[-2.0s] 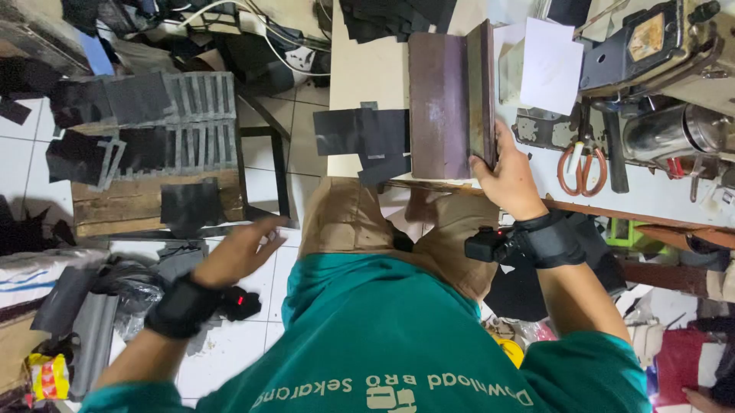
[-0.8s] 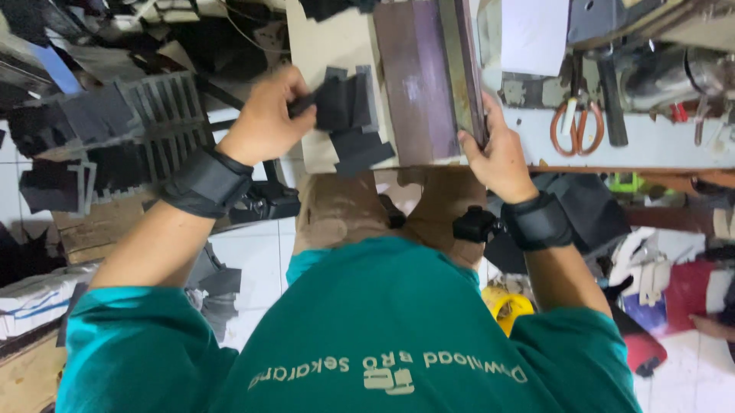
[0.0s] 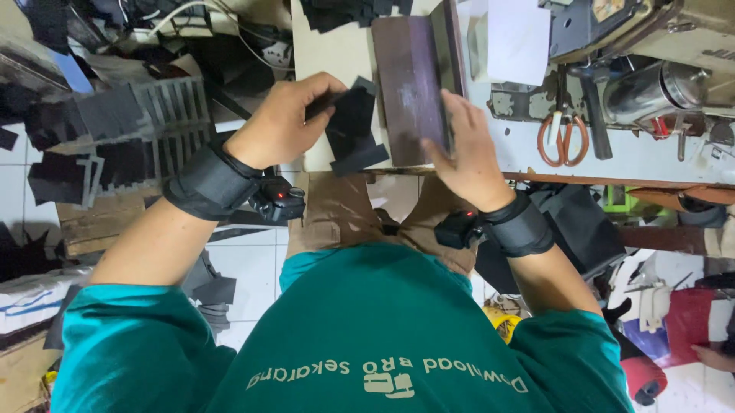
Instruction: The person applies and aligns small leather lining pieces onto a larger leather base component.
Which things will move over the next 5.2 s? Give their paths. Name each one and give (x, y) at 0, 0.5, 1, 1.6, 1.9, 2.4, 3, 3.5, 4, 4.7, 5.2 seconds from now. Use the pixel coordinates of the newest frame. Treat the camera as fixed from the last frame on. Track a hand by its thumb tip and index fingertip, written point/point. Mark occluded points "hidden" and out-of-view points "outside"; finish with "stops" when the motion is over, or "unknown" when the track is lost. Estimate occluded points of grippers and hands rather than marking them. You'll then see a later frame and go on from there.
brown hinged folding board: (418, 87) (381, 84) (381, 84) (381, 84) (381, 84) (381, 84) (381, 84) (360, 89) (356, 89) (369, 97) (376, 107)
black lining piece with glued edge: (351, 109) (390, 105) (413, 108) (355, 138) (361, 124) (367, 124) (367, 124) (367, 127) hidden hidden (372, 127)
black lining piece with glued edge: (325, 103) (339, 93) (329, 106) (267, 111) stops
left hand: (331, 110)/(342, 90) (347, 106)/(357, 87) (326, 123)/(327, 89) (361, 113)/(363, 106) (371, 100)/(369, 93) (367, 147)/(381, 108) (377, 155)/(381, 113) (375, 165)/(388, 125) (376, 175)/(379, 141) (354, 149)/(380, 117) (357, 140)/(375, 87)
right hand: (428, 143)/(448, 90) (424, 121)/(439, 70) (439, 124)/(450, 119) (426, 123)/(447, 92) (418, 142)/(434, 97) (417, 149)/(437, 99) (400, 150)/(430, 100) (402, 151)/(414, 100) (384, 174)/(393, 112) (367, 182)/(384, 132) (421, 157)/(438, 116)

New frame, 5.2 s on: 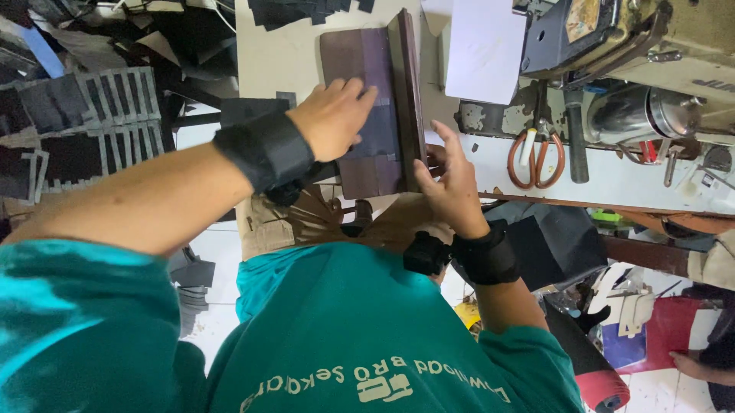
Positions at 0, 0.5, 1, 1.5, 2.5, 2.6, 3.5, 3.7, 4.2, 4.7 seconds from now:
black lining piece with glued edge: (367, 128) (372, 132) (365, 67) outside hidden hidden hidden hidden hidden hidden
black lining piece with glued edge: (253, 110) (253, 110) (253, 110) (253, 110) (363, 131) (361, 134) (372, 130) (373, 131) hidden hidden
left hand: (351, 141)/(373, 87) (391, 125)/(393, 93) outside (301, 91)/(301, 54) (384, 129)/(386, 93) (385, 134)/(389, 94) (377, 160)/(387, 118) (380, 159)/(388, 119) (380, 156)/(376, 129) (356, 145)/(359, 101)
right hand: (417, 163)/(437, 121) (415, 171)/(434, 126) (422, 171)/(440, 124) (416, 162)/(430, 122) (414, 150)/(430, 100) (416, 151)/(431, 103) (402, 156)/(435, 104) (401, 159)/(433, 104) (404, 179)/(404, 118) (375, 195)/(384, 146)

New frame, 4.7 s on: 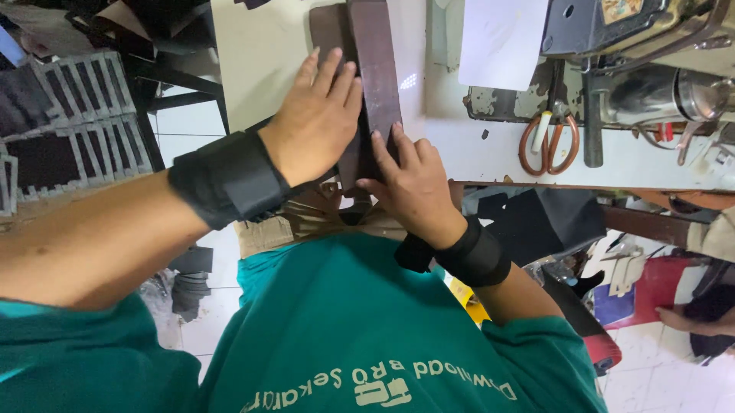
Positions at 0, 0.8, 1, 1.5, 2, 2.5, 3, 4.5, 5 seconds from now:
black lining piece with glued edge: hidden (366, 115) (364, 114) (374, 20) outside hidden hidden hidden hidden
black T-shaped lining piece: (265, 113) (265, 113) (265, 113) (265, 113) (265, 113) (300, 146) (370, 128) (368, 115) (374, 118)
left hand: (344, 128)/(347, 78) (349, 143)/(347, 54) (360, 124)/(351, 67) (354, 7)/(353, 5) (330, 8)/outside (284, 137)/(278, 125) (369, 127)/(363, 98) (366, 130)/(383, 89) (379, 147)/(381, 97)
right hand: (366, 184)/(375, 132) (420, 158)/(440, 110) (416, 158)/(437, 108) (419, 160)/(433, 111) (429, 154)/(441, 106) (426, 136)/(443, 92) (415, 147)/(441, 91) (400, 148)/(448, 96) (393, 153)/(441, 97)

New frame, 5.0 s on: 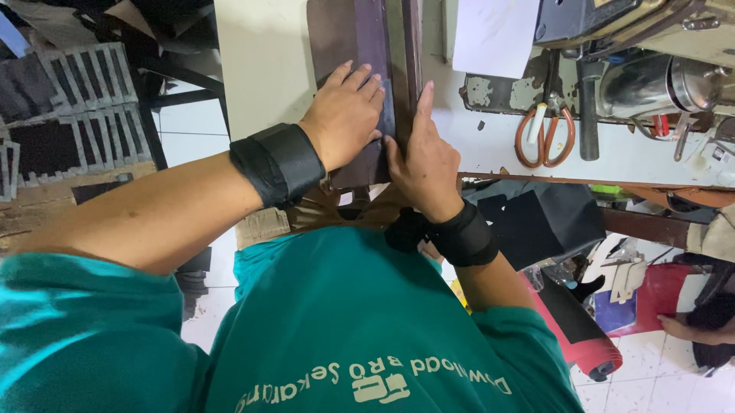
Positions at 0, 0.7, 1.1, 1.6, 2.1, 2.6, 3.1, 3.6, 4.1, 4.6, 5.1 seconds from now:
brown hinged folding board: (365, 86) (363, 85) (364, 84) (367, 71) (367, 88) (371, 95) stops
black T-shaped lining piece: (372, 109) hidden hidden hidden (369, 114) (362, 104) outside hidden hidden hidden hidden
black square lining piece: (101, 189) (101, 189) (101, 189) (101, 189) (101, 189) (101, 189) (101, 189) (101, 189) (101, 189) (123, 206) (110, 205)
left hand: (375, 136)/(378, 86) (376, 143)/(371, 96) (364, 151)/(364, 118) (351, 137)/(376, 99) (329, 118)/(358, 64) (346, 88)/(339, 89) outside (155, 67)/(132, 59) (151, 204)/(131, 168) (156, 204)/(135, 182) (154, 209)/(136, 172)
right hand: (389, 141)/(435, 83) (399, 157)/(409, 91) (376, 179)/(390, 110) (361, 171)/(383, 117) (419, 151)/(442, 105) (419, 146)/(434, 99) (423, 152)/(434, 104) (415, 140)/(430, 103) (409, 139)/(421, 108) stops

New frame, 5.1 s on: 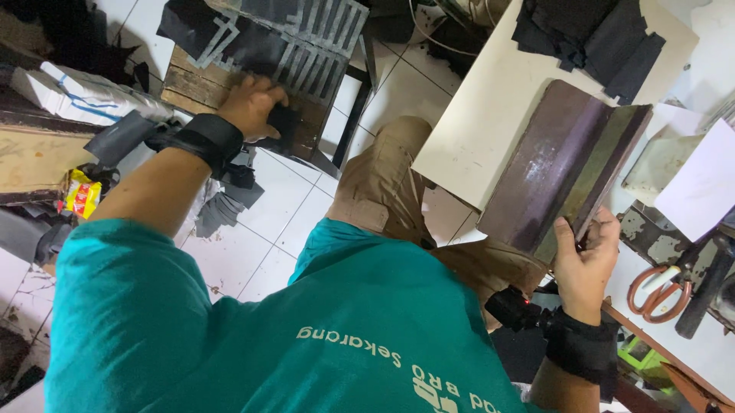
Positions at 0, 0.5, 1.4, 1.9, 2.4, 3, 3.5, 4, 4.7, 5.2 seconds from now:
black square lining piece: (279, 119) (286, 107) (699, 51) hidden hidden hidden hidden hidden hidden hidden
stack of black lining pieces: (193, 25) (193, 25) (193, 25) (193, 25) (193, 25) (193, 25) (193, 25) (163, 18) (164, 4) outside
black lining piece with glued edge: hidden hidden hidden hidden hidden (198, 20) (267, 35) (257, 54) stops
left hand: (275, 138)/(285, 100) (274, 119)/(286, 97) (674, 24)/(712, 19) (568, 26)/outside (256, 10)/outside (218, 47)/(212, 47) (265, 36)/(264, 39) (236, 25)/(218, 22) (186, 32)/(155, 14) (179, 21)/(168, 12)
right hand: (561, 222)/(586, 205) (564, 222)/(589, 208) (565, 231)/(594, 210) (555, 227)/(584, 209) (561, 231)/(585, 215) (557, 229)/(576, 218) stops

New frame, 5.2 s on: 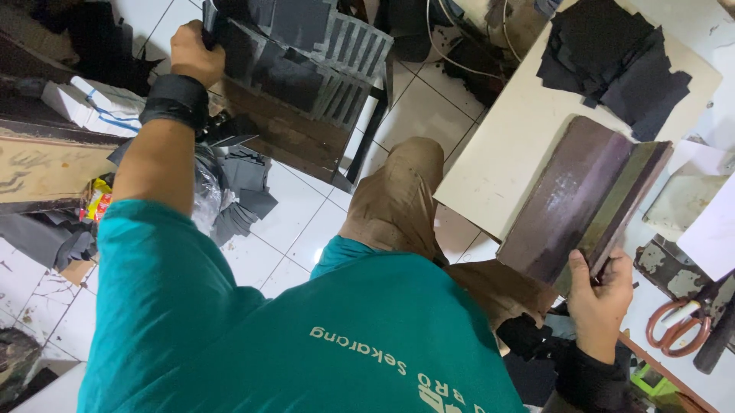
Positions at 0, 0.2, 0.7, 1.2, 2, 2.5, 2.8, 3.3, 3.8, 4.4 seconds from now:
brown hinged folding board: (582, 204) (582, 204) (582, 204) (582, 204) (582, 204) (582, 204) (582, 204) (582, 204) (582, 204) (562, 192)
stack of black lining pieces: (211, 23) (217, 20) (226, 22) (222, 48) (222, 48) hidden hidden hidden hidden hidden
black lining piece with glued edge: (286, 78) (286, 78) (286, 78) (301, 79) (340, 85) (538, 224) (538, 210) (539, 207) (538, 207) hidden
left hand: (215, 44)/(206, 36) (211, 40)/(205, 31) (226, 44)/(216, 38) (302, 86)/(303, 50) (344, 75)/(347, 55) (558, 228)/(574, 204) (522, 219)/(557, 192) (520, 227)/(545, 196) (522, 230)/(548, 197) (517, 233)/(523, 203)
right hand: (577, 254)/(594, 249) (576, 253)/(594, 247) (576, 252)/(593, 244) (575, 250)/(590, 242) (574, 256)/(594, 238) (563, 245)/(613, 217) (547, 242)/(620, 220) (537, 235)/(617, 218) (543, 239)/(610, 214) (548, 265)/(583, 215)

